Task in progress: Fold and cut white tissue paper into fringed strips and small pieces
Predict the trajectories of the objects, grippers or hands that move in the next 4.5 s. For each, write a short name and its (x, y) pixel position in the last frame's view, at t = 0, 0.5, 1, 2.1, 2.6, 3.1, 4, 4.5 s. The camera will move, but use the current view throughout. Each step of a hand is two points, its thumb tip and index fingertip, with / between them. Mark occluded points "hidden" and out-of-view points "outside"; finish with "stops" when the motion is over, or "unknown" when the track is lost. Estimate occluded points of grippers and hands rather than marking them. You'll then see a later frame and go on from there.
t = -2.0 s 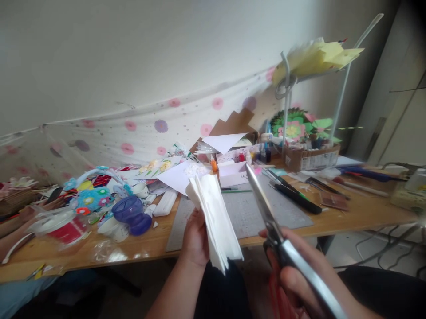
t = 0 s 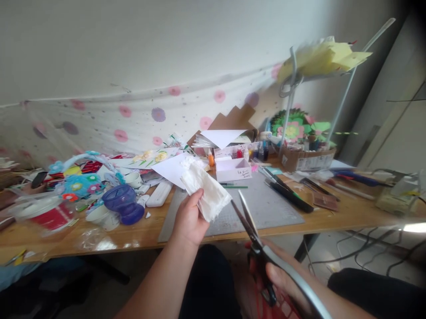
large silver scissors: (256, 240) (254, 260) (252, 254) hidden (246, 248) (244, 249) (249, 239) (247, 241)
folded white tissue paper: (206, 191) (199, 191) (203, 195) (206, 193) (206, 194) (206, 194) (225, 199) (223, 201)
left hand: (205, 190)/(204, 182) (201, 190)/(196, 185) (204, 193)/(200, 187) (207, 193)/(200, 181) (205, 192)/(201, 181) (204, 193)/(201, 181) (226, 200)/(221, 188) (219, 196)/(215, 183)

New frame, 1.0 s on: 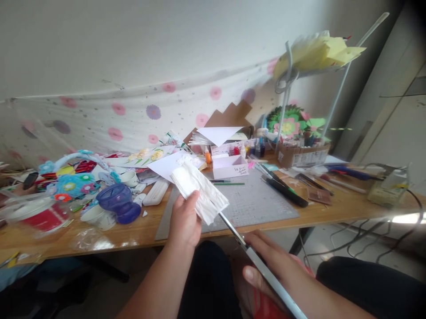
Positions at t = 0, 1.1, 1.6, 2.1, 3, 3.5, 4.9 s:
large silver scissors: (248, 249) hidden (242, 243) (240, 245) (245, 234) (243, 237) (252, 231)
folded white tissue paper: (200, 192) (202, 191) (203, 191) (202, 191) (221, 196) (219, 198) (233, 202)
left hand: (200, 190)/(197, 184) (203, 190)/(196, 179) (201, 190)/(197, 179) (200, 190)/(197, 179) (222, 197)/(217, 185) (215, 193)/(211, 180) (221, 180)/(218, 167)

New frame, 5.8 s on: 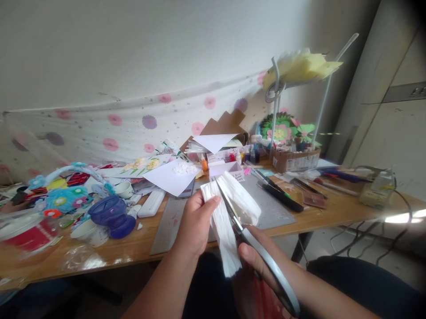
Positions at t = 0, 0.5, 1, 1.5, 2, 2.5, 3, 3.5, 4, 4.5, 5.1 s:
large silver scissors: (242, 232) (242, 227) (230, 220) (229, 235) (261, 192) (280, 189) stops
folded white tissue paper: (228, 220) (229, 219) (222, 214) (200, 202) (210, 203) (236, 223) (245, 232) (253, 236) (250, 233) (247, 248) (247, 244)
left hand: (220, 195)/(221, 187) (220, 197)/(219, 191) (215, 196)/(216, 194) (193, 186)/(191, 183) (204, 187)/(206, 182) (228, 200)/(230, 193) (233, 202)/(237, 200) (237, 204)/(243, 209) (242, 208)/(244, 217) (237, 213)/(241, 222) (233, 212)/(235, 215)
right hand: (239, 247)/(226, 233) (229, 230)/(227, 232) (217, 223)/(223, 234) (230, 250)/(234, 247) (264, 197)/(264, 190) (235, 194)/(237, 197) (243, 213)/(243, 212) (251, 213)/(252, 210) (252, 213)/(252, 212) (257, 220)/(254, 221) (259, 225)/(252, 227)

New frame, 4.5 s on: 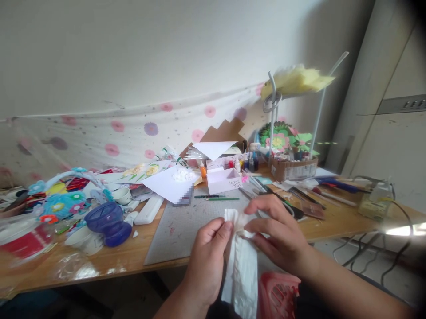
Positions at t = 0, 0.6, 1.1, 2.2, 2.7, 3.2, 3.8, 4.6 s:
folded white tissue paper: (241, 261) (241, 256) (238, 257) (237, 245) (235, 229) (236, 244) (238, 256) (239, 245)
left hand: (232, 224)/(236, 233) (228, 222)/(231, 225) (241, 239)/(237, 228) (235, 233)/(233, 240) (230, 234)/(233, 233) (230, 231)/(236, 236) (232, 235)/(238, 237) (233, 238)/(235, 238)
right hand: (251, 230)/(248, 232) (254, 236)/(246, 238) (247, 227)/(246, 227) (241, 228)/(232, 208) (241, 236)/(240, 220) (246, 230)/(245, 230) (243, 229)/(245, 226) (243, 229)/(240, 220)

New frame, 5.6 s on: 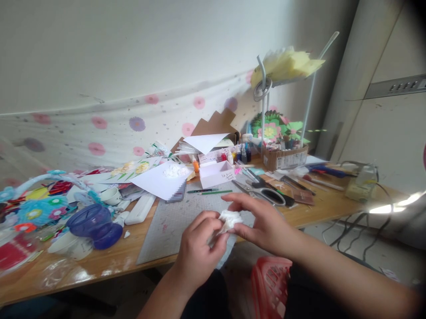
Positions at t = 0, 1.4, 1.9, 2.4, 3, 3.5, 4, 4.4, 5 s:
folded white tissue paper: (228, 230) (206, 225) (205, 224) (200, 227) (201, 225) (205, 224) (213, 233) (223, 238) (229, 242)
left hand: (223, 233)/(224, 234) (198, 237)/(202, 215) (196, 240)/(203, 222) (195, 238)/(196, 214) (195, 235)/(197, 214) (193, 233)/(196, 226) (219, 232)/(214, 227) (235, 234)/(235, 237) (238, 239)/(239, 240)
right hand: (232, 227)/(223, 200) (220, 224)/(214, 208) (217, 232)/(212, 207) (211, 244)/(202, 217) (211, 233)/(202, 211) (223, 219)/(222, 218) (220, 216)/(222, 213) (234, 231)/(230, 218) (244, 224)/(233, 217)

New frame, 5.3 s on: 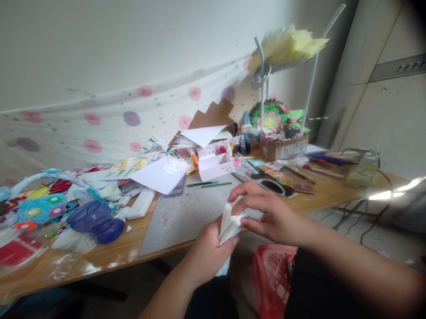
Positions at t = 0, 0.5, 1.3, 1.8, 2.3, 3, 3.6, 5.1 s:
folded white tissue paper: (228, 232) (232, 243) (234, 256) (232, 258) (229, 252) (226, 253) (222, 243) (223, 247)
left hand: (236, 237)/(238, 232) (245, 244)/(243, 235) (233, 231)/(237, 218) (220, 220)/(232, 222) (219, 222)/(234, 226) (218, 219)/(228, 226) (220, 215)/(228, 212) (212, 220)/(219, 211)
right hand: (240, 221)/(235, 219) (238, 217)/(234, 215) (237, 216)/(230, 217) (235, 224)/(232, 223) (231, 223)/(223, 224) (230, 224)/(222, 227) (229, 219)/(225, 220) (232, 220)/(226, 221)

